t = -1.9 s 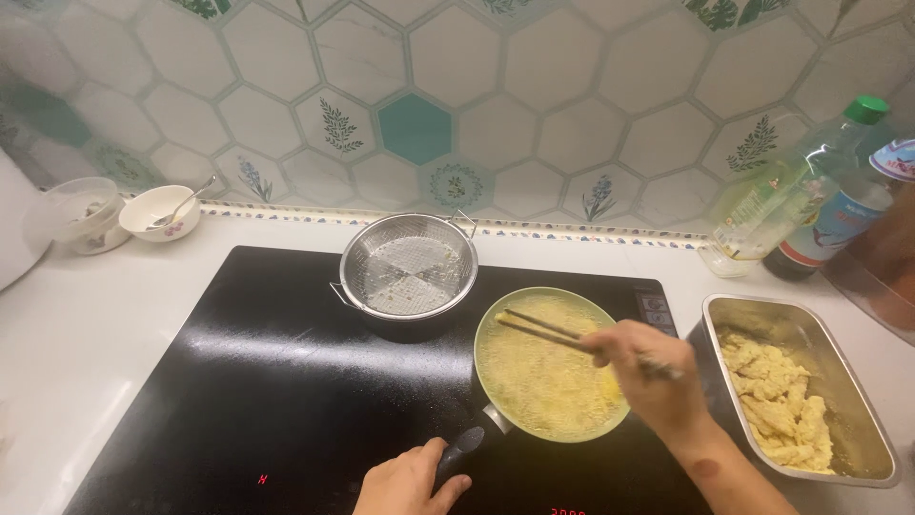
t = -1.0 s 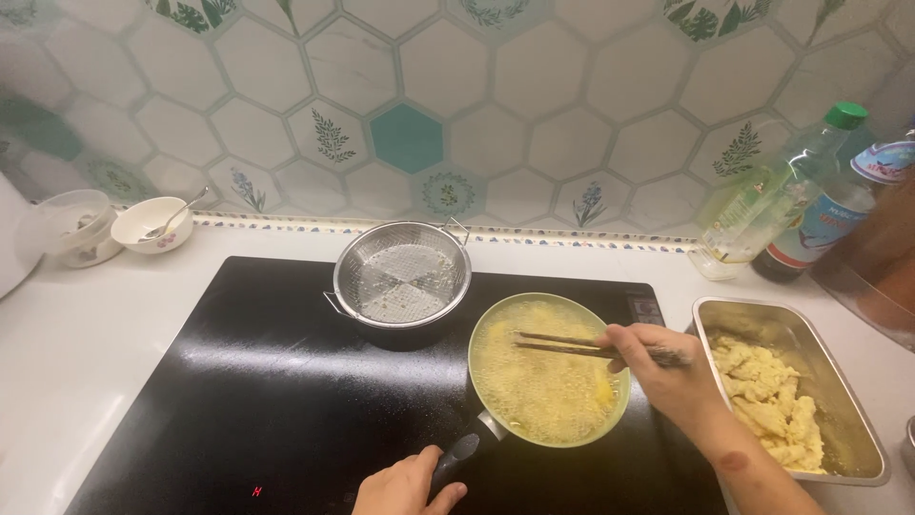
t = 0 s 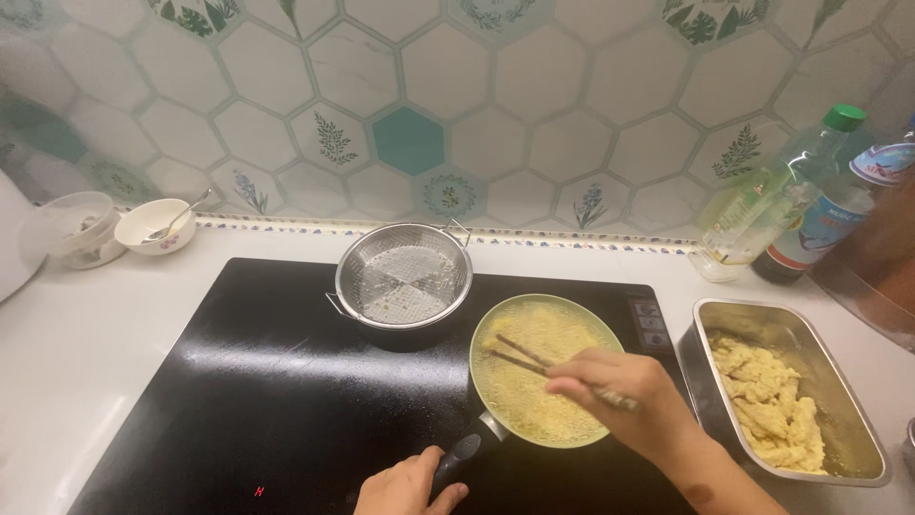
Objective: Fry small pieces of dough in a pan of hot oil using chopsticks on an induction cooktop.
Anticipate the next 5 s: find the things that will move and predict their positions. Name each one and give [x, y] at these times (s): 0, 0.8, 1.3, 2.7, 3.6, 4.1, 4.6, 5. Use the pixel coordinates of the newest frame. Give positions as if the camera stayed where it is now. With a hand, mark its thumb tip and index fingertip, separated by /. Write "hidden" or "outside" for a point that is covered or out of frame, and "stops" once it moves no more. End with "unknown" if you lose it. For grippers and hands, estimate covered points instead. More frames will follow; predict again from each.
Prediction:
pair of dark wooden chopsticks: [560, 375] [628, 351] [614, 358] [553, 372] [608, 349] [607, 352] [612, 358] [622, 343]
right hand: [550, 393]/[551, 379] [677, 326]/[645, 341] [643, 329]/[623, 340] [533, 394]/[533, 373] [639, 331]/[618, 341] [627, 336]/[613, 340] [627, 340]/[617, 342] [640, 324]/[625, 329]

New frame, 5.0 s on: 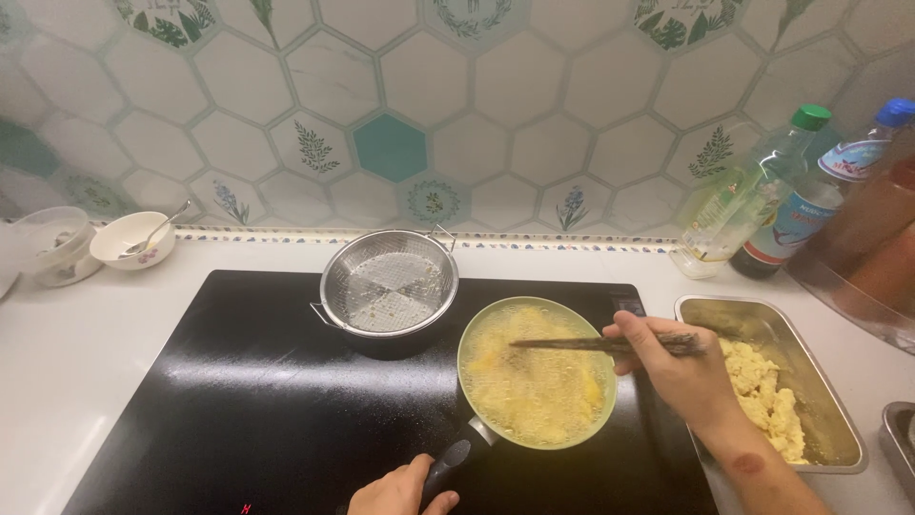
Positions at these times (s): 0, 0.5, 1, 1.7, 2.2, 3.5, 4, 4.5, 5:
pair of dark wooden chopsticks: [603, 343] [619, 335] [619, 346] [646, 337] [634, 353] [653, 365] [630, 384] [628, 407] [648, 380]
right hand: [620, 325]/[606, 330] [631, 320]/[619, 320] [634, 343]/[622, 335] [689, 309]/[663, 321] [652, 341]/[640, 341] [706, 337]/[672, 354] [648, 384]/[636, 377] [625, 412]/[620, 403] [688, 362]/[663, 368]

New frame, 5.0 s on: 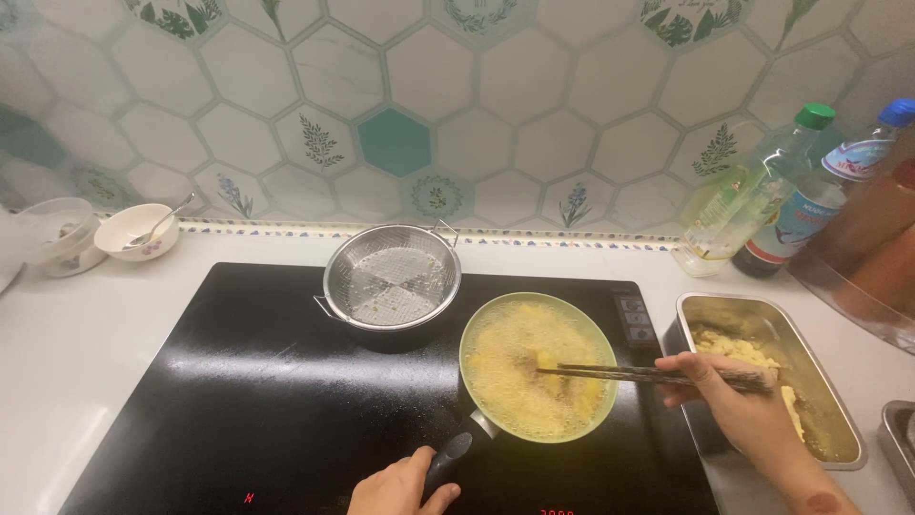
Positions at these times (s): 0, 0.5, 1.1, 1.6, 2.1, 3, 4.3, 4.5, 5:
pair of dark wooden chopsticks: [650, 375] [648, 394] [643, 404] [677, 392] [688, 386] [669, 392] [670, 406] [665, 430] [669, 395]
right hand: [691, 357]/[665, 363] [665, 374]/[651, 386] [656, 395]/[649, 403] [688, 372]/[685, 374] [735, 358]/[702, 373] [680, 396]/[677, 388] [683, 415]/[675, 399] [663, 434]/[653, 417] [704, 369]/[680, 382]

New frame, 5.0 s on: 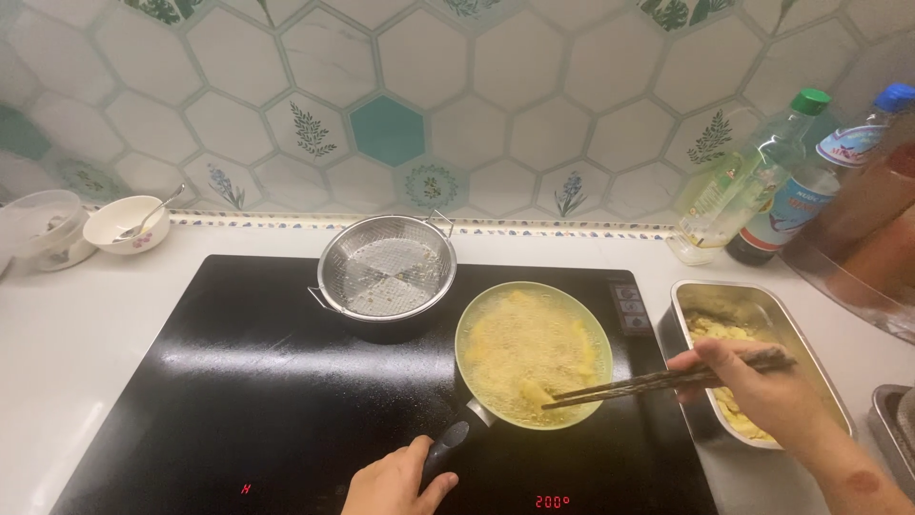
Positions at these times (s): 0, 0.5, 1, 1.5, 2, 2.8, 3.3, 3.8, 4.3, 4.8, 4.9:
pair of dark wooden chopsticks: [663, 381] [667, 375] [627, 402] [614, 394] [633, 362] [624, 343] [595, 308] [609, 301] [665, 327] [640, 325] [643, 334]
right hand: [698, 354]/[674, 367] [696, 349]/[676, 361] [635, 402]/[625, 393] [632, 384]/[617, 382] [661, 350]/[642, 351] [635, 339]/[622, 332] [605, 311]/[595, 299] [634, 289]/[618, 294] [701, 312]/[679, 317] [655, 317]/[643, 310] [656, 328]/[647, 320]

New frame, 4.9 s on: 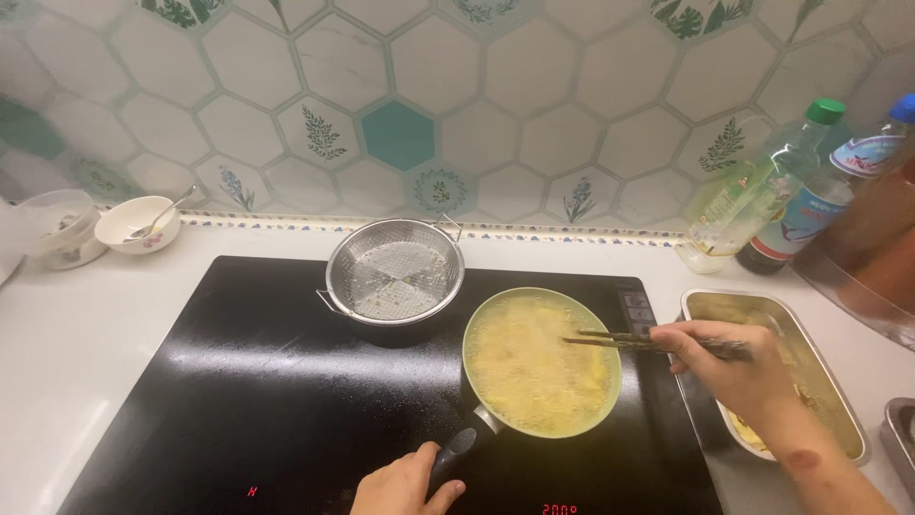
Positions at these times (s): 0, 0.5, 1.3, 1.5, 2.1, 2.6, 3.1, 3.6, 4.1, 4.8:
pair of dark wooden chopsticks: [655, 343] [654, 338] [650, 357] [654, 351] [627, 338] [653, 349] [636, 375] [631, 375] [655, 389] [668, 387]
small green frying pan with black handle: [542, 363] [544, 363] [548, 364] [550, 365] [549, 365] [550, 365] [549, 364] [555, 365] stops
left hand: [458, 491]/[433, 455] [462, 490]/[437, 459] [459, 479]/[434, 462] [463, 482]/[437, 462] [463, 483]/[439, 464] [464, 485]/[441, 469] [463, 484]/[439, 463] [469, 486]/[443, 452] outside [493, 480]/[465, 466]
right hand: [668, 337]/[659, 328] [675, 326]/[662, 327] [649, 365]/[646, 352] [656, 349]/[653, 342] [630, 349]/[625, 332] [664, 341]/[653, 334] [644, 370]/[634, 366] [645, 380]/[631, 365] [666, 385]/[652, 378] [689, 377]/[669, 372]

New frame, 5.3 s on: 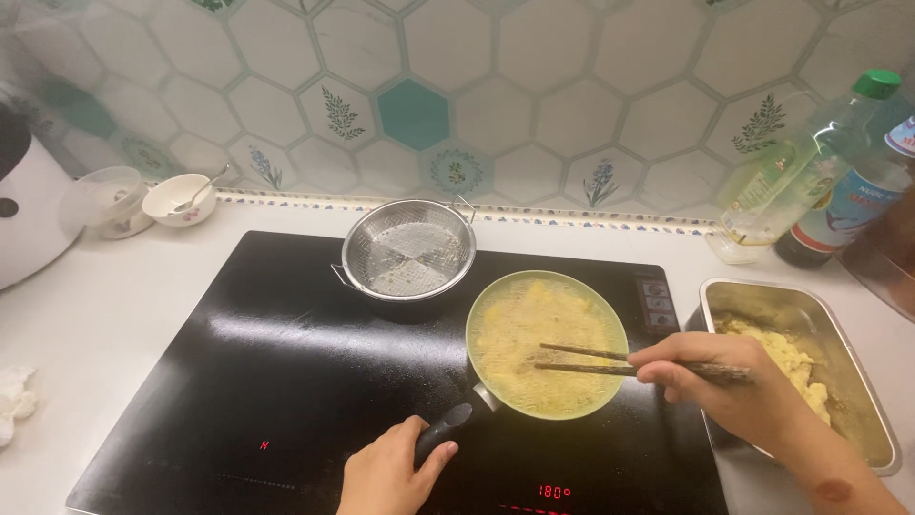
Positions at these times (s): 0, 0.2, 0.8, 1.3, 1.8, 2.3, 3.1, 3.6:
pair of dark wooden chopsticks: [638, 365] [603, 375] [626, 342] [637, 333] [668, 382] [672, 365] [631, 422] [668, 378]
right hand: [642, 371]/[636, 359] [595, 393]/[590, 371] [647, 325]/[628, 330] [668, 294]/[642, 319] [674, 376]/[665, 374] [727, 327]/[686, 352] [628, 444]/[624, 423] [735, 333]/[687, 370]

